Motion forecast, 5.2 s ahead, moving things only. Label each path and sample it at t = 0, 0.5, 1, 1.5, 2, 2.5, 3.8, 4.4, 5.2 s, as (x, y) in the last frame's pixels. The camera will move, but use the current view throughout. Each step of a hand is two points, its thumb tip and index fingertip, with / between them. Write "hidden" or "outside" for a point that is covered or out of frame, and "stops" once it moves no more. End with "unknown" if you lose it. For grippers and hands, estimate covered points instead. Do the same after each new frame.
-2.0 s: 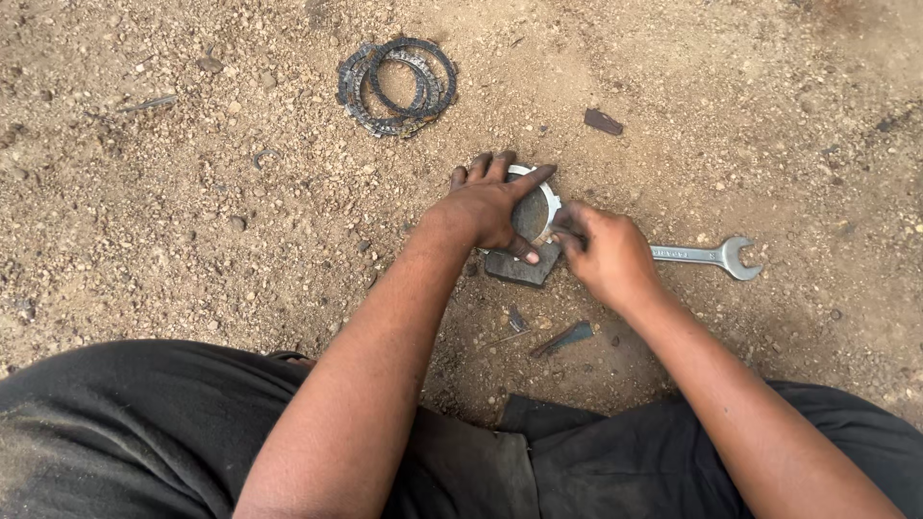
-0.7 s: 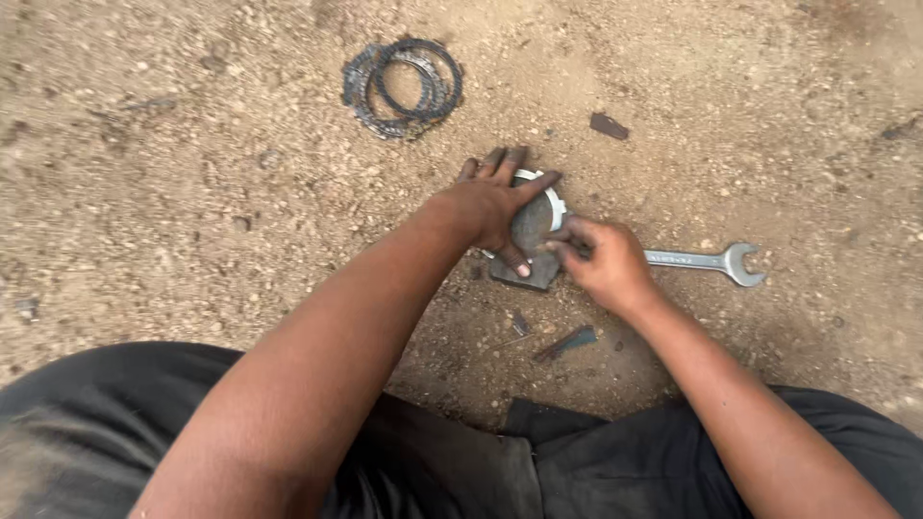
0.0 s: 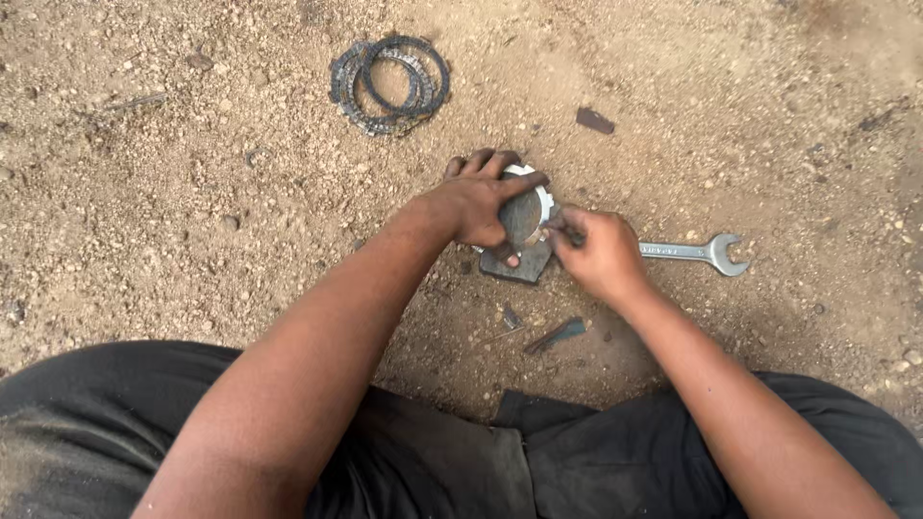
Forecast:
thin dark metal file: (560, 229) (571, 222) (553, 237) (552, 241) (556, 234) (562, 233) (570, 226) (579, 213) (571, 227)
right hand: (551, 236)/(550, 230) (560, 230)/(556, 227) (545, 245)/(541, 238) (543, 242)/(537, 241) (552, 240)/(547, 237) (554, 239)/(551, 227) (556, 225)/(557, 212) (564, 221)/(567, 214) (561, 233)/(569, 215)

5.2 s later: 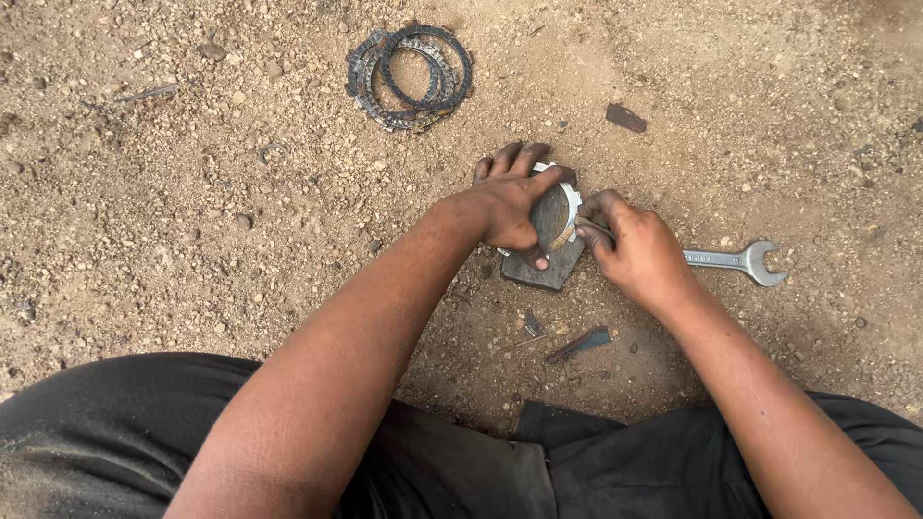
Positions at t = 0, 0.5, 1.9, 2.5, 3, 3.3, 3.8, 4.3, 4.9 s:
thin dark metal file: (597, 228) (596, 226) (597, 229) (596, 227) (617, 217) (595, 225) (591, 234) (593, 222) (597, 229)
right hand: (586, 234)/(595, 216) (584, 230)/(588, 222) (585, 230)/(581, 226) (585, 231)/(583, 225) (601, 217)/(599, 209) (582, 228)/(582, 220) (582, 235)/(584, 223) (587, 228)/(580, 218) (590, 229)/(586, 233)

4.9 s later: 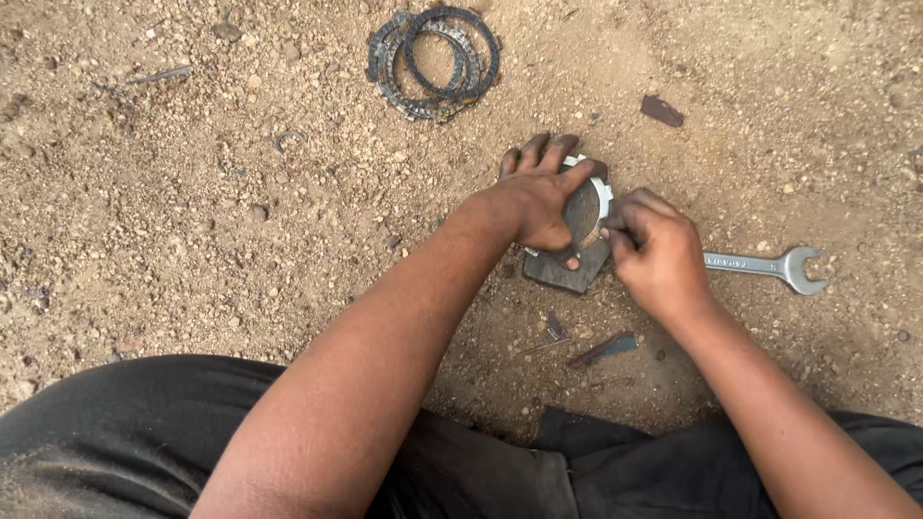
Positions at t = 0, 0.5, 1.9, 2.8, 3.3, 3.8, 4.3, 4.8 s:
silver clutch plate ring: (567, 203) (564, 204) (565, 206) (563, 208) (564, 206) (562, 205) (565, 203) (550, 218)
thin dark metal file: (622, 231) (619, 221) (612, 232) hidden hidden (602, 248) hidden hidden
left hand: (568, 274)/(596, 160) (568, 275)/(592, 162) (566, 274)/(596, 165) (563, 275)/(596, 171) (566, 270)/(599, 166) (566, 268)/(592, 163) (574, 271)/(594, 157) (555, 263)/(572, 164)
right hand: (614, 230)/(610, 235) (611, 224)/(610, 223) (617, 242)/(608, 215) (619, 223)/(608, 209) (615, 236)/(608, 208) (600, 253)/(599, 234) (690, 212)/(680, 217) (687, 201)/(677, 213)

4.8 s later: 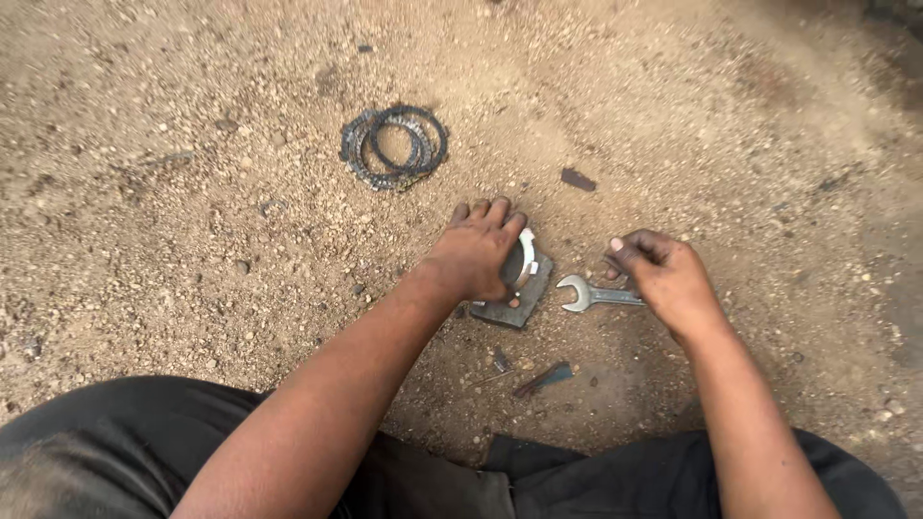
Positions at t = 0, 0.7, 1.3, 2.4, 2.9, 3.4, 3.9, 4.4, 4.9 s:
silver clutch plate ring: (500, 264) (531, 274) (555, 218) (518, 236) (507, 247) (505, 235) (505, 243) (503, 251) (508, 252)
double open-end wrench: (627, 297) (627, 297) (627, 297) (627, 297) (627, 297) (643, 295) (632, 301) (634, 323) (654, 284)
left hand: (506, 303)/(517, 218) (499, 245)/(500, 217) (525, 238)/(529, 246) (494, 244)/(488, 243) (496, 289)/(464, 276) (507, 274)/(498, 251) (527, 275)/(506, 262) (521, 290)/(511, 273) (499, 291)/(510, 271)
right hand: (610, 245)/(605, 257) (571, 250)/(556, 255) (586, 247)/(586, 248) (631, 230)/(630, 238) (640, 296)/(636, 266) (658, 308)/(645, 292) (633, 319)/(640, 304) (640, 334)/(636, 322) (616, 289)/(645, 276)

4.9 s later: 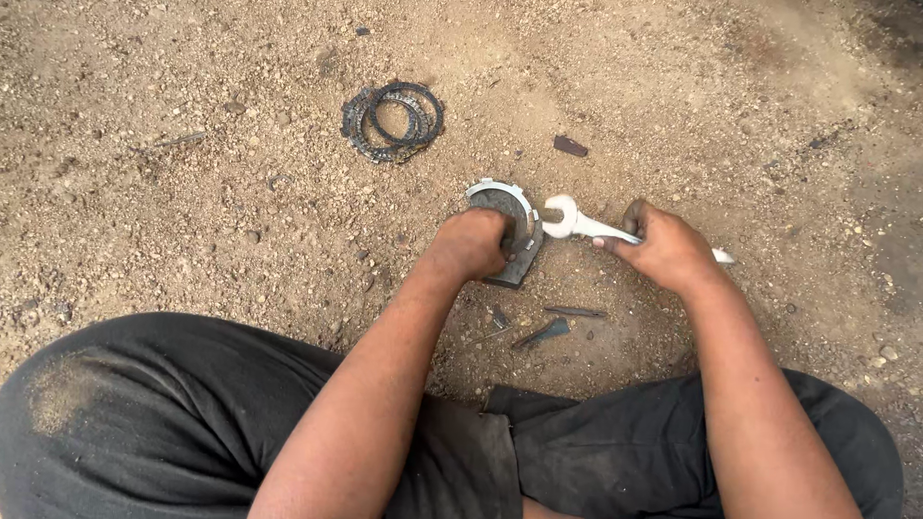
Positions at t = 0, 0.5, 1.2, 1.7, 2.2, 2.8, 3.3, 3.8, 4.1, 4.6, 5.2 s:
double open-end wrench: (636, 239) (615, 226) (607, 218) (611, 228) (609, 234) (604, 247) (603, 240) (607, 240) (605, 234) (609, 229) (601, 246)
left hand: (493, 256)/(504, 237) (504, 260)/(502, 240) (511, 266)/(520, 179) (508, 267)/(518, 180) (512, 264)/(516, 183) stops
right hand: (602, 247)/(629, 235) (590, 223)/(594, 232) (553, 215)/(585, 230) (564, 222)/(597, 233) (566, 226)/(598, 228) (560, 241)/(589, 254) (558, 237)/(590, 246) (568, 238)/(596, 246) (563, 225)/(593, 238) (558, 224)/(592, 235) (559, 239)/(588, 247)

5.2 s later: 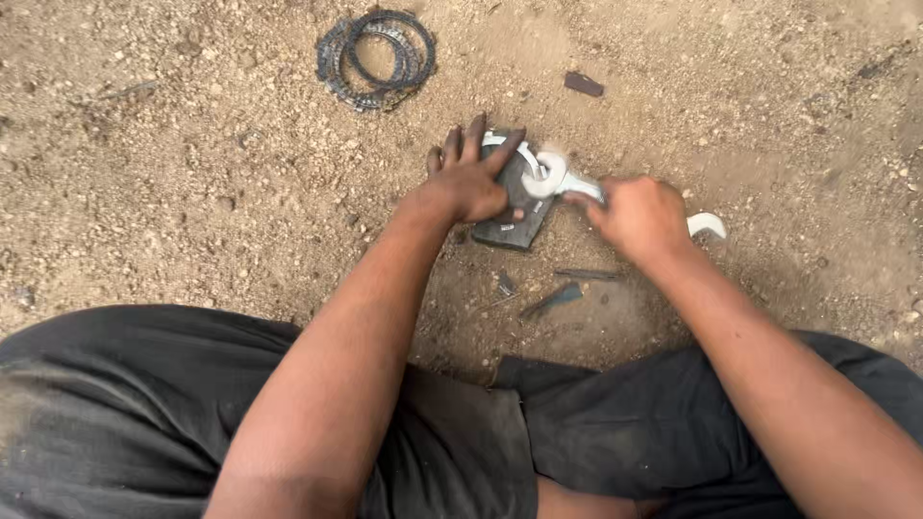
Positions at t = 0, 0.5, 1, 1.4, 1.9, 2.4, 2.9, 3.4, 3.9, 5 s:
double open-end wrench: (623, 200) (632, 206) (635, 183) (635, 190) (630, 194) (625, 208) (636, 197) (633, 199) (660, 162) (653, 166)
thin dark metal file: (588, 274) (588, 274) (588, 274) (588, 274) (588, 274) (588, 274) (588, 274) (588, 274) (588, 274) (600, 192)
left hand: (526, 217)/(520, 130) (527, 219)/(528, 131) (524, 214)/(524, 123) (520, 215)/(527, 127) (511, 213)/(522, 130) (516, 223)/(520, 133) (519, 217)/(526, 124) (512, 220)/(530, 122) (510, 217)/(541, 121) (517, 230)/(544, 135)
right hand: (572, 192)/(604, 199) (586, 196)/(616, 202) (588, 171)/(617, 174) (586, 175)/(618, 187) (578, 189)/(608, 195) (573, 198)/(608, 217) (585, 180)/(618, 176) (589, 184)/(612, 189) (641, 153)/(651, 142) (596, 208)/(608, 196)

